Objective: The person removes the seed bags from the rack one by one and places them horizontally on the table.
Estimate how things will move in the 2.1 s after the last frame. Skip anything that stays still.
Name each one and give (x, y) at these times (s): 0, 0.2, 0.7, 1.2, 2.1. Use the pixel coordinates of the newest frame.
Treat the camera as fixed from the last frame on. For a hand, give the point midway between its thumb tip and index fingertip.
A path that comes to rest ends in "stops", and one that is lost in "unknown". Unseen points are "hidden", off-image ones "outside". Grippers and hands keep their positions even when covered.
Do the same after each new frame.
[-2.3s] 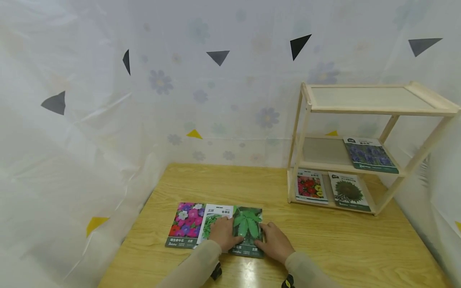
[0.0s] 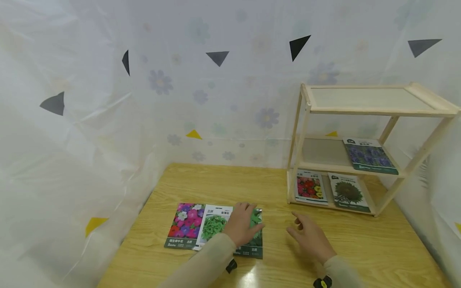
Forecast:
left hand: (263, 214) (273, 209) (300, 199) (325, 190) (350, 178)
right hand: (290, 219) (307, 213) (345, 198) (379, 181) (384, 172)

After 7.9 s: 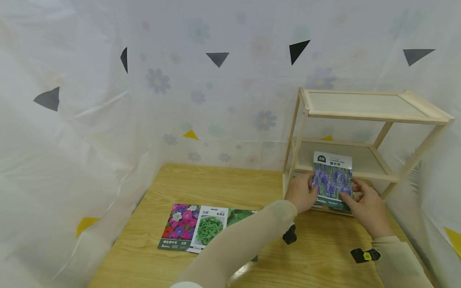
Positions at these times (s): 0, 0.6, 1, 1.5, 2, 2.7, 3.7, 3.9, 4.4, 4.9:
purple lavender seed packet: (332, 182) (331, 189) (326, 194) (320, 198) (310, 205) (293, 220) (281, 230) (280, 231) (278, 232) (277, 234)
left hand: (319, 180) (316, 189) (311, 195) (306, 201) (298, 207) (285, 224) (276, 242) (274, 244) (273, 246) (272, 249)
right hand: (348, 184) (346, 187) (340, 191) (334, 195) (325, 203) (307, 217) (293, 227) (292, 228) (290, 229) (288, 232)

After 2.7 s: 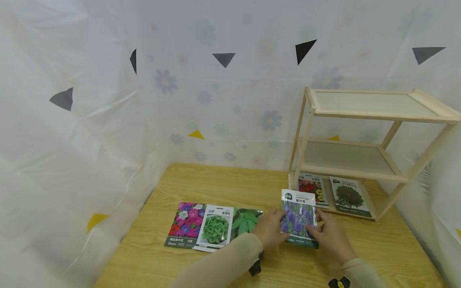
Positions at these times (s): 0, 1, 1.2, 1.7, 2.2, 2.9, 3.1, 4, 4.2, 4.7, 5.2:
purple lavender seed packet: (299, 218) (287, 228) (286, 228) (284, 230) (283, 231) stops
left hand: (291, 224) (282, 241) (280, 243) (279, 246) (277, 248) (275, 253) (275, 252) (277, 244) (285, 232) (310, 213) (319, 211)
right hand: (313, 217) (299, 227) (297, 228) (296, 229) (294, 232) (293, 234) (293, 235) (295, 232) (303, 223) (322, 202) (324, 195)

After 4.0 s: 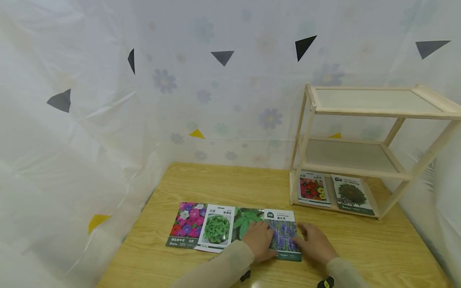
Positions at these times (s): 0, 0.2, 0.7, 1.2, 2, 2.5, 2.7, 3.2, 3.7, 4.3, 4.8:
red and yellow flower seed packet: (313, 189) (313, 189) (313, 189) (313, 189) (312, 187) (311, 188) (311, 189) (312, 190) (313, 196) (311, 203) (311, 206)
left hand: (279, 243) (287, 231) (312, 212) (321, 210) (315, 206) (315, 211) (315, 212) (317, 211) (313, 210) (304, 211) (303, 211)
right hand: (297, 231) (304, 222) (324, 200) (326, 193) (320, 195) (319, 198) (320, 198) (323, 202) (330, 204) (331, 209) (329, 212)

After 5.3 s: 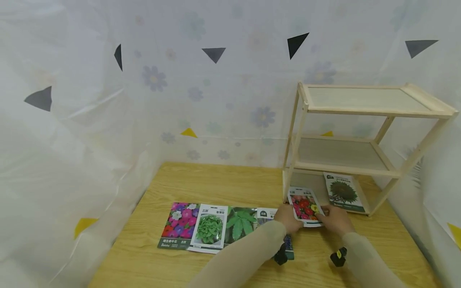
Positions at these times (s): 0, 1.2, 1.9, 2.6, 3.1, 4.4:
red and yellow flower seed packet: (305, 207) (309, 219) (310, 228) (308, 232) (308, 235) (312, 238)
left hand: (301, 217) (305, 236) (305, 248) (301, 256) (303, 258) (308, 242)
right hand: (321, 212) (325, 222) (325, 232) (323, 236) (323, 238) (331, 230)

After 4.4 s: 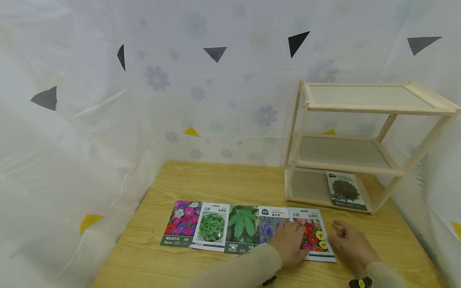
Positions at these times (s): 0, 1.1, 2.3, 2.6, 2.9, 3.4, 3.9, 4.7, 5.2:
seed packet with tree picture: (345, 190) (345, 190) (342, 190) (339, 190) (337, 192) (333, 194) (328, 196) (326, 200) (332, 208)
left hand: (309, 240) (331, 207) (332, 206) (329, 207) (327, 206) (325, 207) (323, 208) (319, 212) (324, 218)
right hand: (333, 228) (354, 196) (348, 199) (346, 200) (345, 202) (342, 204) (339, 205) (341, 205) (348, 209)

